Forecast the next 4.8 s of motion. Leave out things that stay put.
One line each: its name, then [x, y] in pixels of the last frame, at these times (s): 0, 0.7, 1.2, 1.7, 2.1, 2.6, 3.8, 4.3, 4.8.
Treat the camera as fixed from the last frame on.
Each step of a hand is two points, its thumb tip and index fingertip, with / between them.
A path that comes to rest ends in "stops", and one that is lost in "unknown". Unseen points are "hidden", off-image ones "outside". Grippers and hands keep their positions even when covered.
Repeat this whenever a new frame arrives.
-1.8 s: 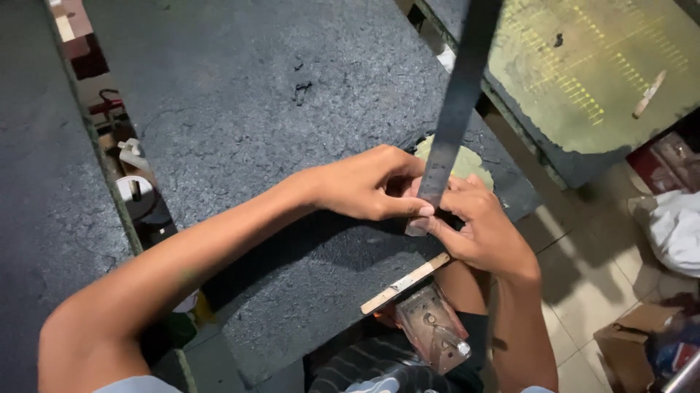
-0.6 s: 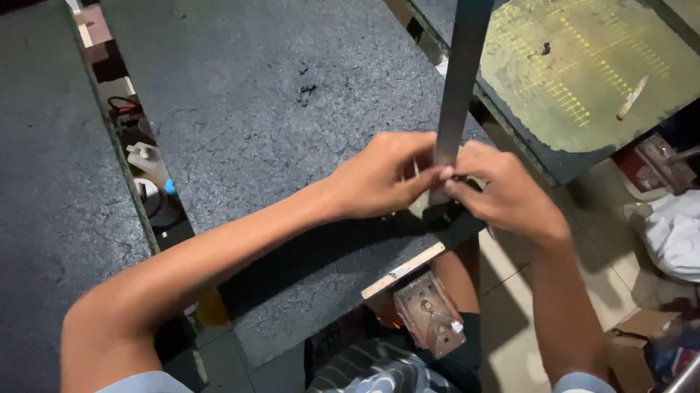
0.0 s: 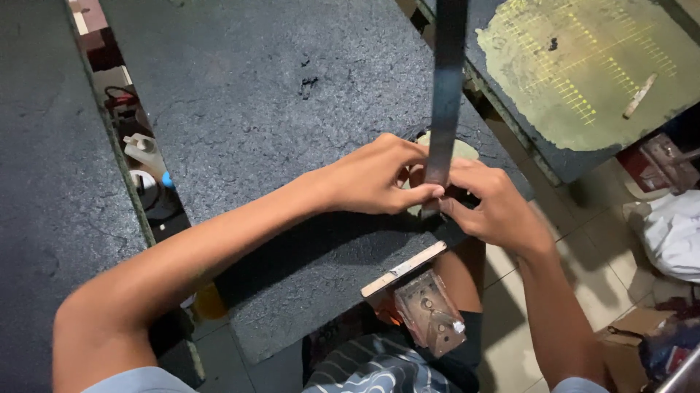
steel ruler: [447, 82] [425, 94] [432, 93] [431, 93] [425, 97] [360, 77] [372, 78] [377, 88] [378, 88]
left hand: [438, 189]/[426, 191] [429, 186]/[416, 188] [430, 187]/[423, 190] [432, 190]/[427, 192] [431, 190]/[428, 195] [401, 107]/[386, 135] [408, 121]/[388, 139] [408, 128]/[398, 142] [410, 130]/[395, 144]
right hand: [421, 197]/[434, 200] [422, 198]/[437, 203] [416, 197]/[438, 204] [416, 192]/[443, 201] [422, 199]/[458, 205] [437, 220]/[434, 212] [445, 217]/[435, 199] [433, 217]/[434, 217] [446, 204]/[450, 189]

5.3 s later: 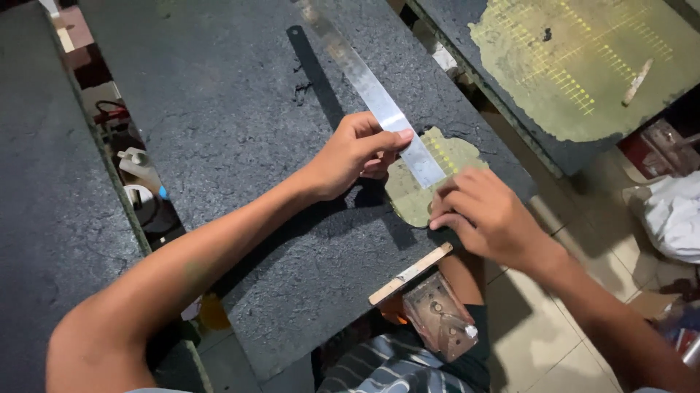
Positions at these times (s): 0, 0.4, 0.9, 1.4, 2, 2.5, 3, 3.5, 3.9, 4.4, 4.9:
steel ruler: [371, 91] [368, 85] [373, 85] [373, 81] [378, 96] [371, 100] [375, 102] [380, 102] [372, 76] [672, 88] [572, 250]
left hand: [408, 137]/[395, 151] [408, 140]/[397, 152] [411, 134]/[378, 146] [415, 136]/[390, 154] [415, 140]/[382, 158] [406, 133]/[388, 155] [405, 137]/[382, 151] [419, 151]/[390, 172] [435, 164]/[421, 172] [402, 128]/[339, 148] [397, 155]/[371, 150]
right hand: [422, 219]/[439, 215] [428, 218]/[440, 219] [440, 226]/[444, 227] [439, 212]/[441, 220] [451, 239]/[442, 212] [439, 184]/[451, 179] [385, 80]/[396, 76] [409, 65]/[396, 37] [437, 77]/[411, 96] [597, 134]/[586, 124] [484, 219]/[475, 194]

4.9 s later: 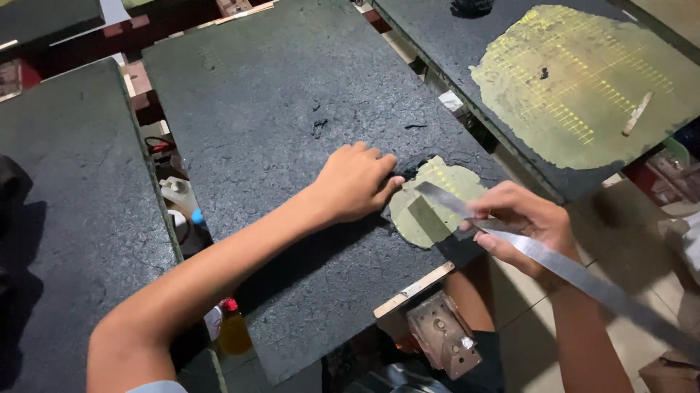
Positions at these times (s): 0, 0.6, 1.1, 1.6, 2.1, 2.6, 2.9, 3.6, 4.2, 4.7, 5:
steel ruler: [558, 264] [551, 140] [536, 126] [542, 125] [558, 125] [560, 212] [485, 205] [461, 205] [457, 206] [456, 208] [463, 207]
left hand: [402, 181]/[379, 176] [392, 166]/[374, 171] [391, 163]/[375, 168] [390, 160]/[373, 165] [390, 160]/[373, 166] [388, 161]/[364, 175] [391, 162]/[365, 177] [395, 166]/[363, 180] [397, 172]/[365, 180] [395, 170]/[364, 182] [396, 171]/[371, 173]
right hand: [476, 235]/[468, 213] [465, 165]/[458, 142] [458, 156]/[463, 148] [454, 155]/[461, 149] [459, 152]/[469, 143] [465, 139]/[487, 134] [435, 140]/[446, 140] [429, 156]/[434, 147] [431, 155]/[430, 147] [429, 155]/[430, 146] [429, 151]/[434, 142]

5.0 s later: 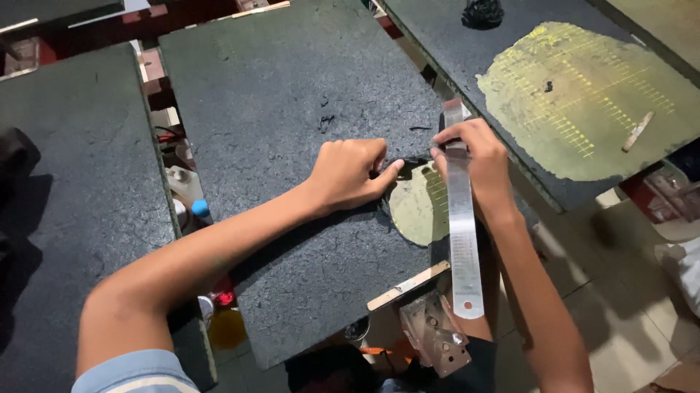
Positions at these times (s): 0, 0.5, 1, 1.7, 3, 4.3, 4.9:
steel ruler: [462, 207] [512, 217] [554, 190] [559, 239] [524, 138] [581, 255] [560, 237]
left hand: [399, 168]/[374, 168] [400, 169]/[371, 175] [393, 161]/[378, 165] [393, 147]/[367, 169] [386, 167]/[373, 168] [420, 178]/[377, 143] [409, 152]/[398, 149]
right hand: [432, 151]/[437, 142] [453, 133]/[458, 135] [488, 132]/[483, 112] [466, 223]/[462, 213] [435, 170]/[428, 169] [502, 226]/[489, 203] [460, 200]/[457, 191]

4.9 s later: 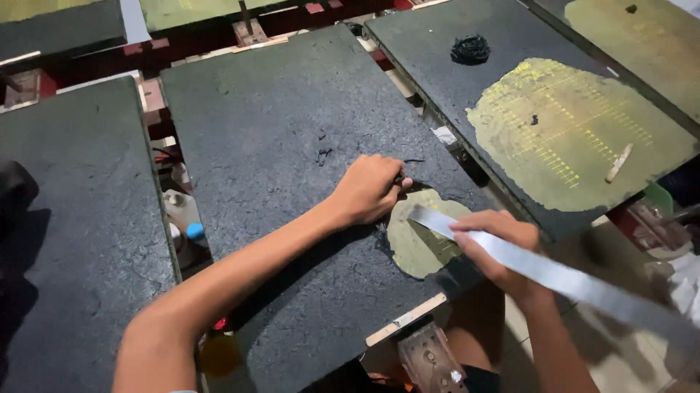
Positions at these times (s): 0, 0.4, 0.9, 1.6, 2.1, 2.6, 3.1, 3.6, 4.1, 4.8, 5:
steel ruler: [552, 275] [546, 246] [531, 234] [532, 248] [547, 259] [551, 257] [504, 298] [487, 307] [488, 309] [543, 299] [545, 289]
left hand: [405, 185]/[394, 182] [395, 189]/[393, 178] [390, 187]/[395, 176] [396, 183]/[392, 175] [397, 180]/[392, 169] [399, 180]/[389, 172] [400, 179]/[397, 180] [401, 176]/[396, 176] [402, 177]/[395, 177] [373, 221]/[417, 194] [378, 249]/[390, 238]
right hand: [456, 236]/[453, 228] [433, 227]/[432, 209] [429, 217]/[432, 207] [435, 215]/[442, 207] [437, 209]/[445, 202] [437, 202]/[448, 197] [423, 216]/[435, 211] [417, 225]/[421, 226] [411, 247]/[417, 244] [465, 276]/[462, 259] [479, 256]/[461, 245]

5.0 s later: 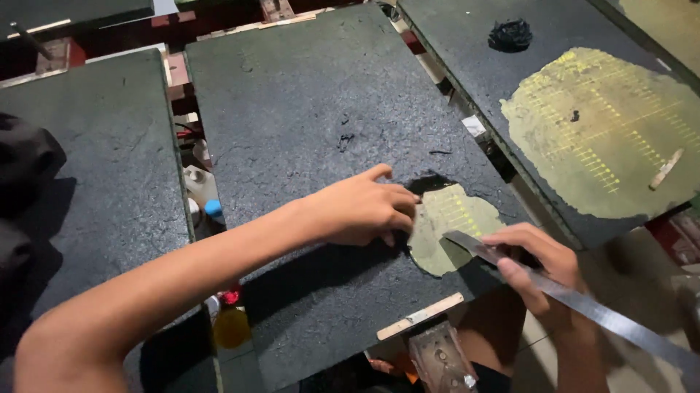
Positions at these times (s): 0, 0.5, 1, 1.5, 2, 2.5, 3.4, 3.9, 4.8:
steel ruler: [574, 301] [547, 269] [537, 294] [545, 267] [570, 276] [562, 264] [565, 301] [557, 269] [529, 327]
left hand: [395, 243]/[408, 233] [405, 231]/[395, 223] [406, 221]/[390, 218] [396, 221]/[392, 217] [405, 241]/[419, 230] [409, 242]/[394, 234] [400, 237]/[386, 234] [399, 235]/[384, 230] [401, 230]/[381, 230]
right hand: [503, 259]/[484, 246] [448, 226]/[445, 214] [442, 243]/[435, 235] [440, 225]/[441, 221] [481, 253]/[476, 247] [441, 225]/[442, 213] [443, 244]/[445, 239] [448, 210]/[448, 205] [426, 248]/[426, 247]

